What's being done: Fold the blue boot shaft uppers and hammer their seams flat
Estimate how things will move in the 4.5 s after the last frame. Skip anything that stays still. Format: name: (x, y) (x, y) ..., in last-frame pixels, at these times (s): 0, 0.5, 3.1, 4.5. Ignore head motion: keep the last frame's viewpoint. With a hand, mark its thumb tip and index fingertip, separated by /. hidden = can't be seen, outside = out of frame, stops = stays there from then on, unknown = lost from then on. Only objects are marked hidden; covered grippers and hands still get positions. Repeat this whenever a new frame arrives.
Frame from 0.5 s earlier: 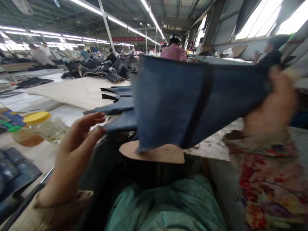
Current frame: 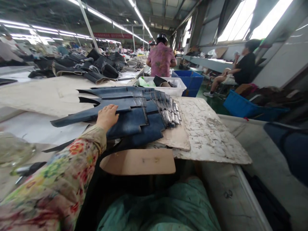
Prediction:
blue boot shaft upper: (123, 122) (126, 121) (143, 155) (151, 169)
small gray seam scraper: hidden (269, 155) (168, 127) hidden
left hand: (118, 115)/(118, 107) (124, 111)/(122, 105) (114, 173)/(115, 166) (154, 160)/(153, 149)

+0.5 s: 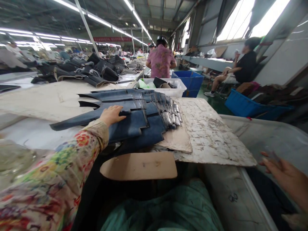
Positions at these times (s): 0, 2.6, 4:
blue boot shaft upper: (126, 124) (142, 160) (152, 175)
small gray seam scraper: (274, 158) (168, 130) hidden
left hand: (124, 114)/(122, 108) (114, 178)/(115, 170) (154, 165)/(153, 152)
right hand: (263, 162)/(261, 158) (166, 133)/(174, 136) unknown

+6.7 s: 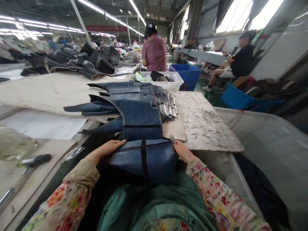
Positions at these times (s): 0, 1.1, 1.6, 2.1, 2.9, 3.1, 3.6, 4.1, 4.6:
blue boot shaft upper: (144, 158) (138, 161) (138, 161) (138, 160) (138, 158) (138, 158) (139, 157) stops
small gray seam scraper: hidden (177, 154) (177, 163) (177, 165) (172, 147) (172, 144) (171, 145) (159, 148) (147, 150)
left hand: (127, 141)/(126, 148) (160, 155)/(165, 144) (157, 159)/(164, 150) (156, 159)/(162, 151) (167, 153)/(170, 149) (166, 156)/(169, 149) (166, 156)/(168, 150) (153, 157)/(156, 150) (141, 159)/(144, 151)

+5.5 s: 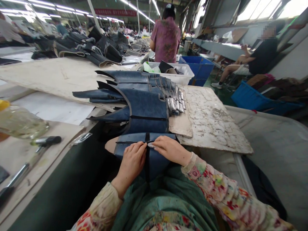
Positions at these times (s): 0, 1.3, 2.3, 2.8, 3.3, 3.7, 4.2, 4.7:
hammer with black grip: (22, 172) (22, 172) (22, 172) (60, 168) (89, 165) (107, 164) (124, 156) (131, 156)
small gray seam scraper: (151, 145) (147, 140) (120, 142) (153, 149) (159, 150) stops
left hand: (145, 151)/(147, 144) (139, 152)/(142, 144) (118, 152)/(117, 145) unknown
right hand: (155, 148)/(151, 146) (153, 145)/(146, 141) (124, 147)/(121, 147) (158, 154)/(151, 149) (165, 156)/(158, 150) (165, 156)/(159, 150) (166, 156)/(160, 150) (168, 157)/(161, 150)

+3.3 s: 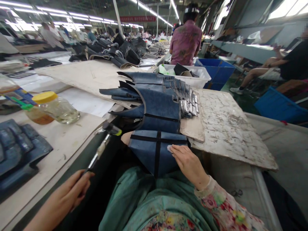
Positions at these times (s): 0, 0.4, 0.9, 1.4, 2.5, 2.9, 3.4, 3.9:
hammer with black grip: (108, 152) (122, 153) (137, 149) (144, 149) (167, 151) (166, 146) (141, 148) (65, 146)
small gray seam scraper: (170, 148) (171, 149) (171, 148) (172, 148) (179, 154) (179, 152) (178, 153) (190, 145)
right hand: (175, 154)/(169, 148) (175, 154)/(169, 148) (176, 155)/(170, 148) (178, 156)/(171, 148) (184, 161)/(177, 153) (185, 162)/(178, 153) (184, 161)/(177, 152) (188, 148)/(187, 147)

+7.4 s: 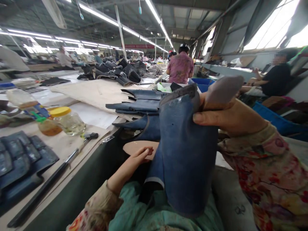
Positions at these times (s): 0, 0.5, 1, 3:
blue boot shaft upper: (185, 151) (144, 114) (143, 129) (161, 159)
small gray seam scraper: (224, 91) (177, 68) (157, 100) (192, 142)
left hand: (150, 149)/(154, 147) (89, 129)/(89, 124) (109, 139)/(109, 137) (166, 146)/(166, 143)
right hand: (190, 119)/(190, 118) (159, 89)/(168, 92) (149, 107)/(157, 109) (183, 144)/(180, 146)

